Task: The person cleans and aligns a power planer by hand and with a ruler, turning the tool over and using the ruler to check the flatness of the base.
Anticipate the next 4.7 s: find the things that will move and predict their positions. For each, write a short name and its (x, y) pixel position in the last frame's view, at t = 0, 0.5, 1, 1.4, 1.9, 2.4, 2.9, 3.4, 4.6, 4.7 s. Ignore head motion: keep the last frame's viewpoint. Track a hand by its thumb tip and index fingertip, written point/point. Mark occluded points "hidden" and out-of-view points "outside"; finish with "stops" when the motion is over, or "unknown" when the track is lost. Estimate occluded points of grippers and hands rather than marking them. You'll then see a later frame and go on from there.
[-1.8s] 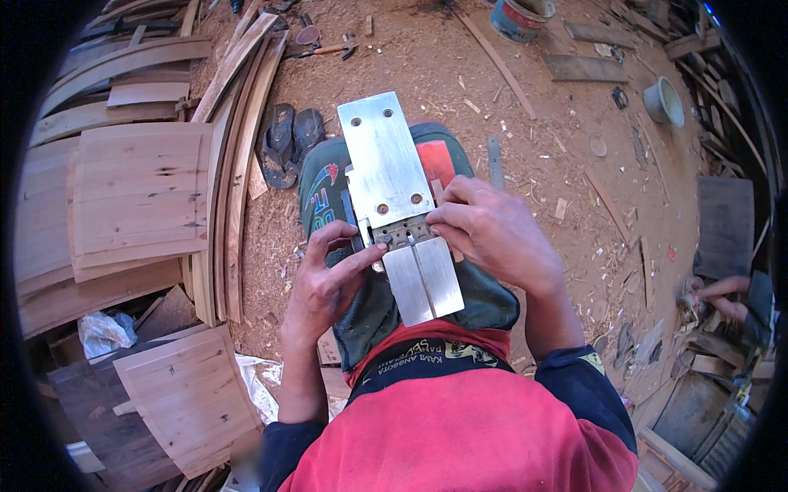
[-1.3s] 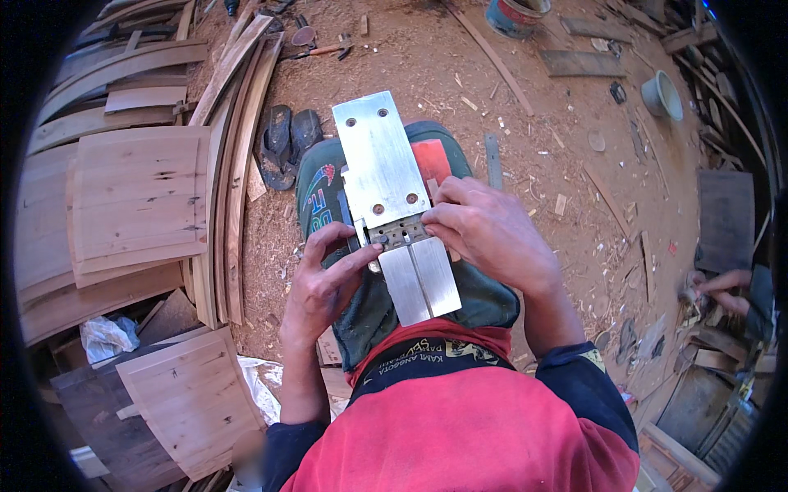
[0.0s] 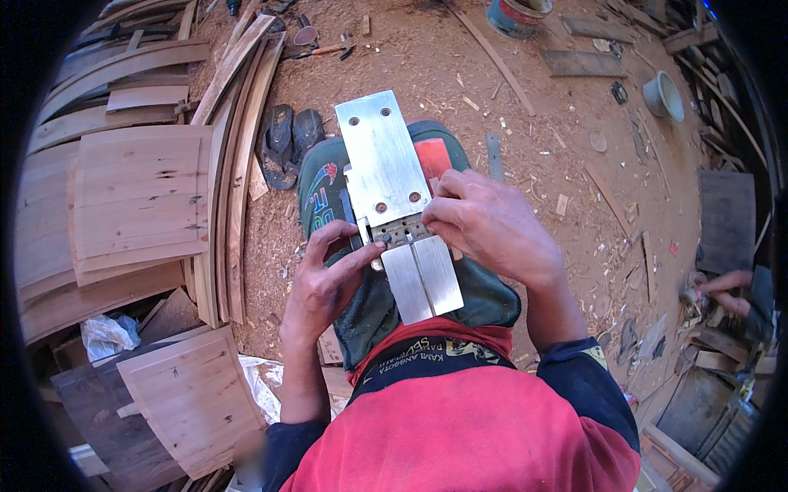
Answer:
left hand: (358, 268)/(378, 246) (359, 267)/(377, 246) (361, 267)/(377, 247) (358, 267)/(376, 248) (359, 265)/(376, 248) (359, 264)/(376, 247) (358, 264)/(375, 247) (356, 267)/(372, 244) (364, 257)/(345, 231) (365, 259)/(347, 233)
right hand: (439, 229)/(439, 219) (404, 239)/(394, 228) (398, 240)/(397, 230) (397, 240)/(398, 230) (397, 241)/(399, 228) (394, 240)/(400, 229) (392, 238)/(398, 229) (397, 228)/(407, 214) unknown

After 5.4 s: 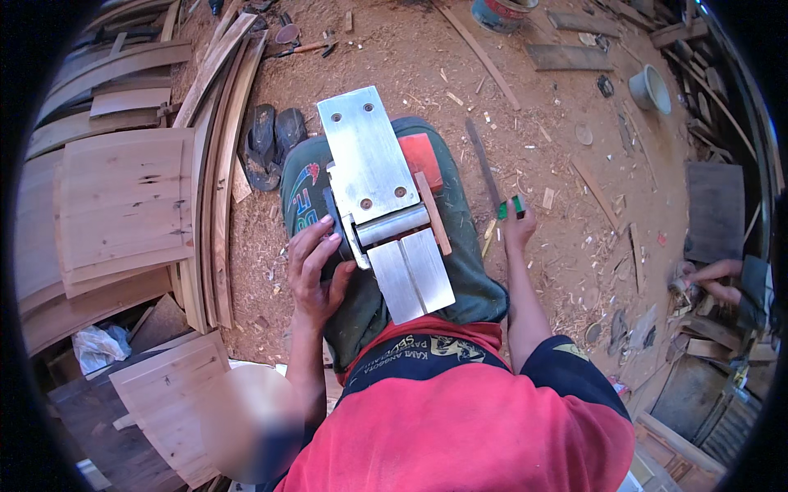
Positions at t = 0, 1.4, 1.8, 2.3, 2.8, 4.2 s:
orange power planer with silver base: (383, 200) (411, 167) (409, 173) (409, 174) (409, 175) (398, 184)
steel try square ruler with green handle: (486, 169) (508, 122) (461, 151) (446, 156) (446, 162) (480, 133)
left hand: (357, 261)/(336, 235) (406, 229)/(381, 184) (398, 240)/(380, 200) unknown
right hand: (508, 202)/(517, 206) (606, 202)/(605, 174) (598, 201)/(590, 173) (587, 205)/(581, 176) (587, 214)/(584, 184) (639, 224)/(628, 190)

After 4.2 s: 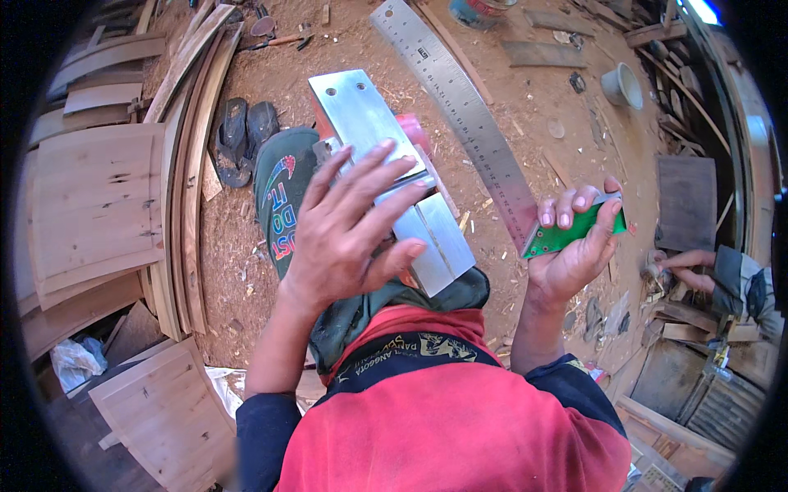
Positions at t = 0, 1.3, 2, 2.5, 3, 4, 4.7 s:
steel try square ruler with green handle: (472, 121) (261, 166) (569, 119) (444, 144) stops
left hand: (428, 251)/(411, 182) (259, 197)/(189, 152) (318, 244)/(291, 188) (371, 239)/(368, 204) (377, 231)/(373, 194) stops
right hand: (621, 208)/(609, 177) (505, 204)/(471, 181) (655, 235)/(647, 207) (580, 225)/(574, 191) (574, 205)/(563, 180) stops

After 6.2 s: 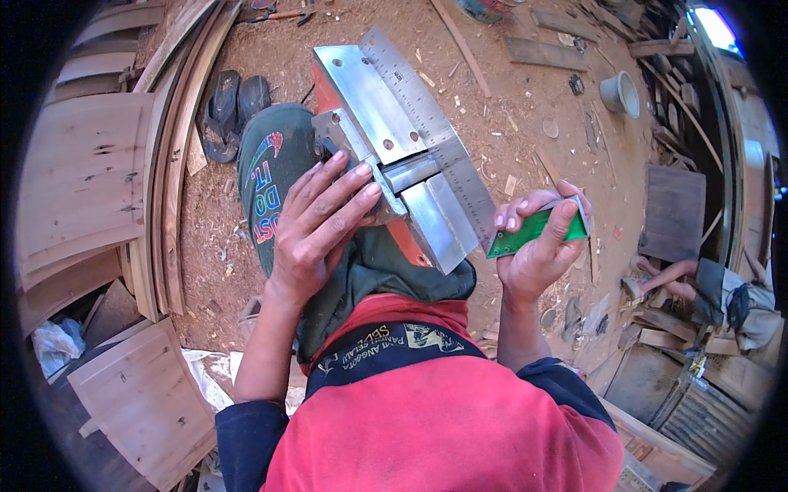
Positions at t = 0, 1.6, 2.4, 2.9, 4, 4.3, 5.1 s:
right hand: (576, 209)/(562, 183) (578, 206)/(564, 178) (579, 206)/(565, 181) (577, 211)/(564, 186) (581, 212)/(566, 187) (582, 212)/(567, 186) (599, 221)/(585, 182)

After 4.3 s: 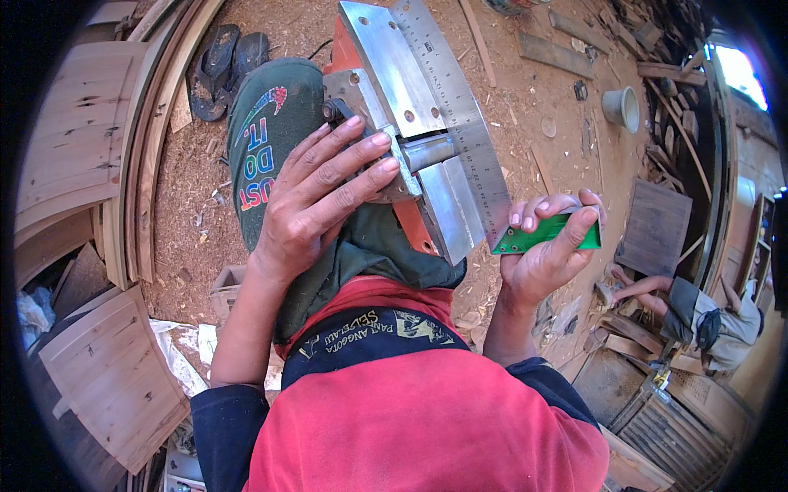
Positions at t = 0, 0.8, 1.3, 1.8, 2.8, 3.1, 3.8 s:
orange power planer with silver base: (409, 125) (406, 124) (399, 122) (398, 122) hidden hidden (393, 127)
steel try square ruler with green handle: (465, 114) (460, 112) (439, 112) (437, 114) (432, 117) (428, 118) (424, 118)
right hand: (597, 220)/(584, 192) (619, 233)/(609, 193) (606, 228)/(594, 189) (602, 232)/(592, 193) (594, 239)/(584, 204) (591, 243)/(578, 209) (588, 243)/(578, 210)

